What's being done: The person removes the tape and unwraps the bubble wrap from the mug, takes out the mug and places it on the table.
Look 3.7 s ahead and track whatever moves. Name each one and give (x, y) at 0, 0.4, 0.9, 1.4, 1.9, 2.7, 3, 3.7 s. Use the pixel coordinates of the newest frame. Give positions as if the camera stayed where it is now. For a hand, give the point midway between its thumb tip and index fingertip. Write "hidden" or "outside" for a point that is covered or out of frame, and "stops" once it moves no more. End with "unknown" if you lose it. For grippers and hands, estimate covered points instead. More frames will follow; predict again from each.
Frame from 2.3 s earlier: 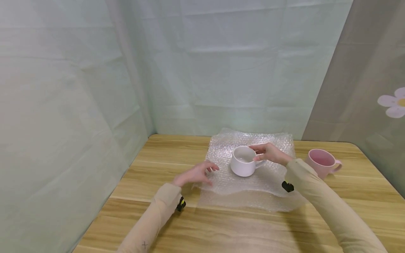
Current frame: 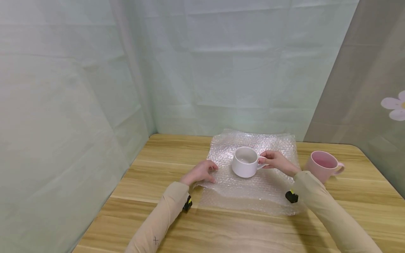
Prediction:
white ceramic mug: (245, 163) (245, 163) (248, 162) (261, 162) (279, 165) (305, 177) (312, 180) (325, 185)
right hand: (253, 161) (253, 161) (256, 159) (270, 159) (291, 164) (319, 176) (326, 180) (340, 184)

